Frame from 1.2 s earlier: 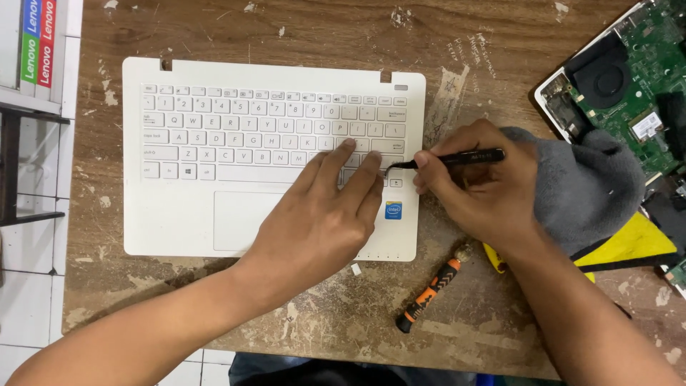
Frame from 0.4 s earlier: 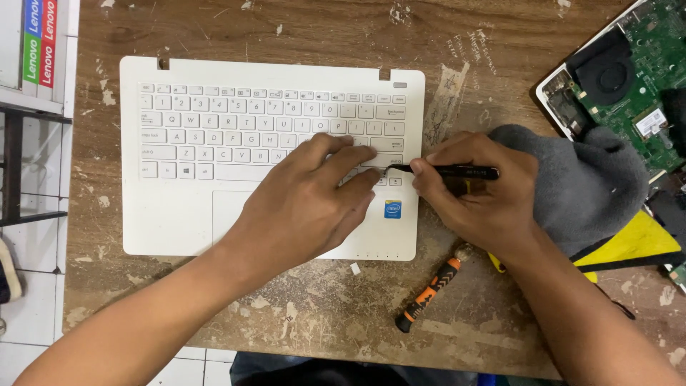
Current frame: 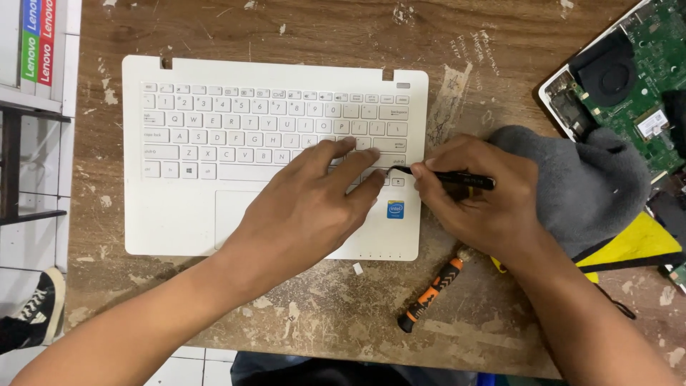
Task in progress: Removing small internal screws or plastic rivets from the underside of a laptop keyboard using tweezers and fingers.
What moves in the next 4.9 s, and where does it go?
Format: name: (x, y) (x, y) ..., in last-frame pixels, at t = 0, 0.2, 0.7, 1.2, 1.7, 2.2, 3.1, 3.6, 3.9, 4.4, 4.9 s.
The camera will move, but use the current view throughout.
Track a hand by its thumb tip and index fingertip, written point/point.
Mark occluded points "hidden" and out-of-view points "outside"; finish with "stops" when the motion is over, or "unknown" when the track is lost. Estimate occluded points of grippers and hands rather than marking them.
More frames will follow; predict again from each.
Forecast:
black curved-tip tweezers: (443, 176) (448, 169) (461, 159) (449, 171) (450, 171) (453, 165) (446, 165) (448, 162) (451, 164) (448, 167) (449, 171)
left hand: (353, 184)/(369, 179) (345, 194)/(376, 174) (357, 193)/(376, 173) (368, 197)/(376, 172) (370, 202)/(382, 173) (372, 198)/(386, 174) (366, 198)/(388, 172) (374, 202)/(379, 176) (377, 201)/(381, 171) (377, 202)/(385, 175) (375, 202)/(386, 170)
right hand: (414, 167)/(434, 176) (421, 160)/(442, 166) (432, 151)/(455, 154) (419, 162)/(438, 167) (421, 162)/(443, 168) (422, 155)/(443, 162) (419, 155)/(435, 163) (421, 155)/(444, 159) (422, 157)/(444, 160) (420, 160)/(442, 163) (420, 160)/(443, 167)

